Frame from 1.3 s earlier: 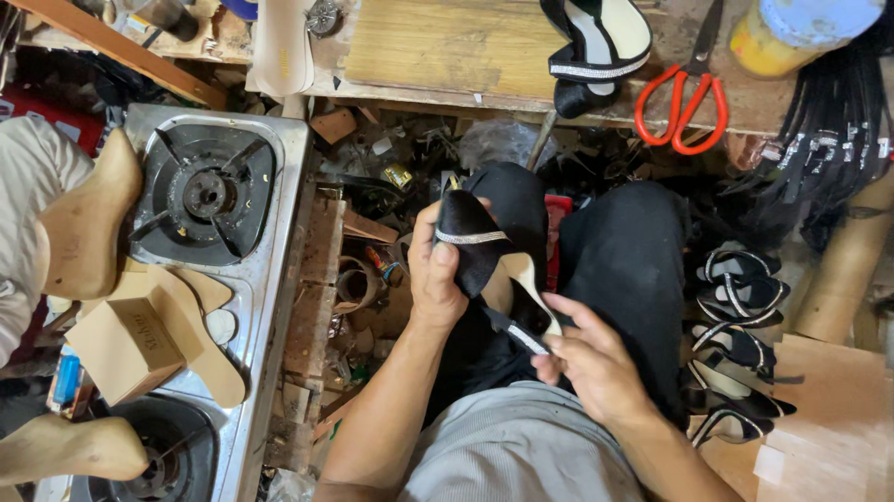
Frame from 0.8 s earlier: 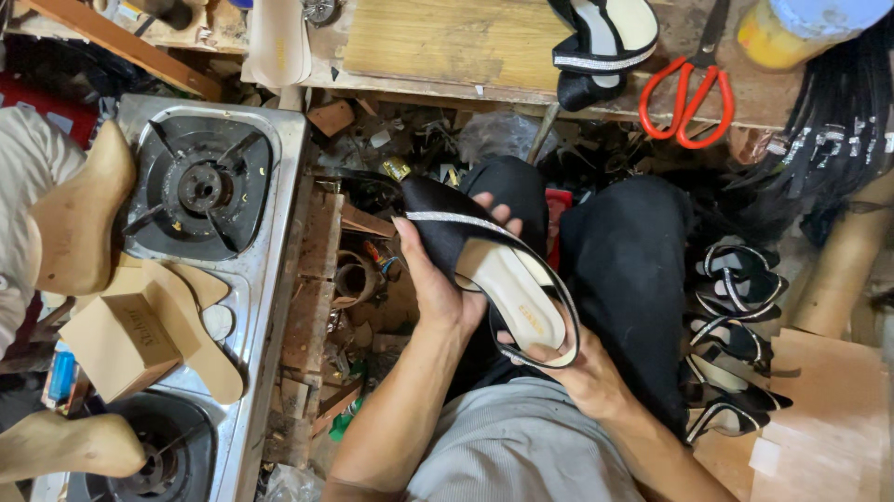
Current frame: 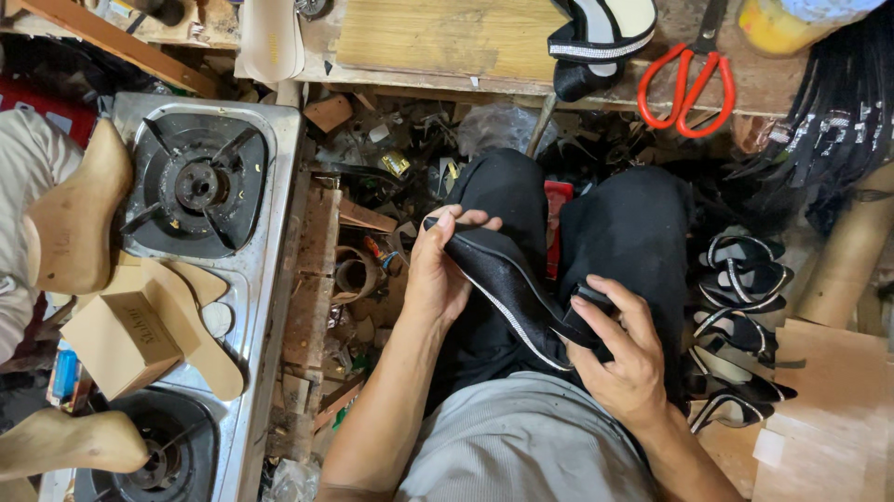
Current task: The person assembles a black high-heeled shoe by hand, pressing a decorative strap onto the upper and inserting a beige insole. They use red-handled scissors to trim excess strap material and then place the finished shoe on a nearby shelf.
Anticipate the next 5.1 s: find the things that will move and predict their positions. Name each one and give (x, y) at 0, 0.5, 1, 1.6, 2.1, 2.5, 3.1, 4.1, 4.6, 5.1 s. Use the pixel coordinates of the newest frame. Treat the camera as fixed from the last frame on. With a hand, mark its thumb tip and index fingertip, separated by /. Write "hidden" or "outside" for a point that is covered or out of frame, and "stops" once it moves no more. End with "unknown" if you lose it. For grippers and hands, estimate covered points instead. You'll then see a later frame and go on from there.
black high-heeled shoe with rhinestone strap and beige insole: (511, 293) (541, 278) (553, 264) (547, 265) (540, 260) (559, 259) (573, 253) (677, 270) (753, 414) (789, 422)
left hand: (443, 218)/(457, 209) (450, 221)/(475, 198) (531, 282)/(508, 216) (535, 281)/(500, 223) (549, 290)/(499, 216) (543, 295)/(502, 221) (542, 300)/(525, 235) (490, 240)/(494, 220) (480, 236)/(484, 220) (504, 247)/(507, 230)
right hand: (568, 333)/(578, 299) (597, 328)/(585, 292) (601, 325)/(590, 292) (544, 346)/(552, 316) (528, 348)/(542, 311) (542, 348)/(548, 311) (577, 322)/(554, 294) (680, 330)/(649, 324) (742, 417)/(732, 411) (774, 415)/(764, 408)

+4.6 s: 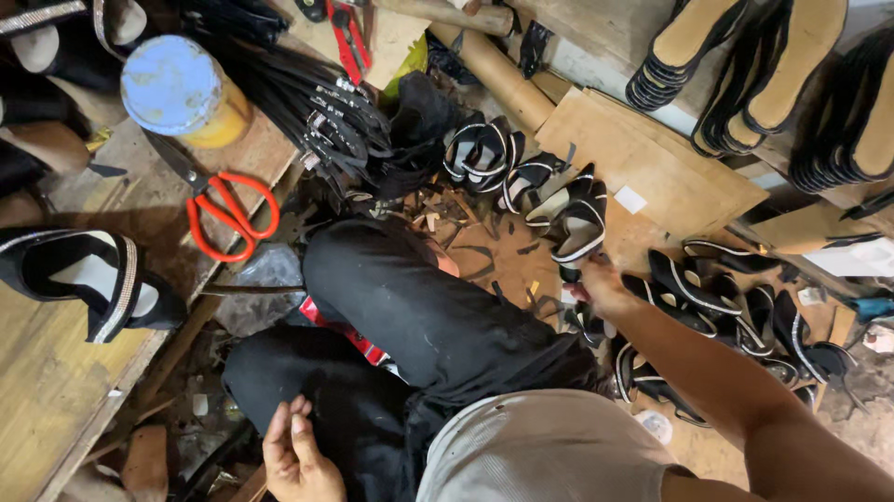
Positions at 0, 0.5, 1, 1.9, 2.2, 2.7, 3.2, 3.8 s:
black high-heeled shoe with rhinestone strap and beige insole: (580, 226) (596, 202) (596, 202) hidden hidden hidden hidden hidden
left hand: (296, 421)/(285, 407) (314, 409)/(301, 395) (302, 407)/(299, 394) (172, 497)/(160, 479) outside outside outside outside
right hand: (571, 247)/(567, 247) (578, 224)/(572, 224) (492, 238)/(482, 231) (288, 304)/(278, 284) (290, 318)/(282, 299) (346, 294)/(338, 281) (355, 287)/(346, 274) (321, 283)/(310, 265)

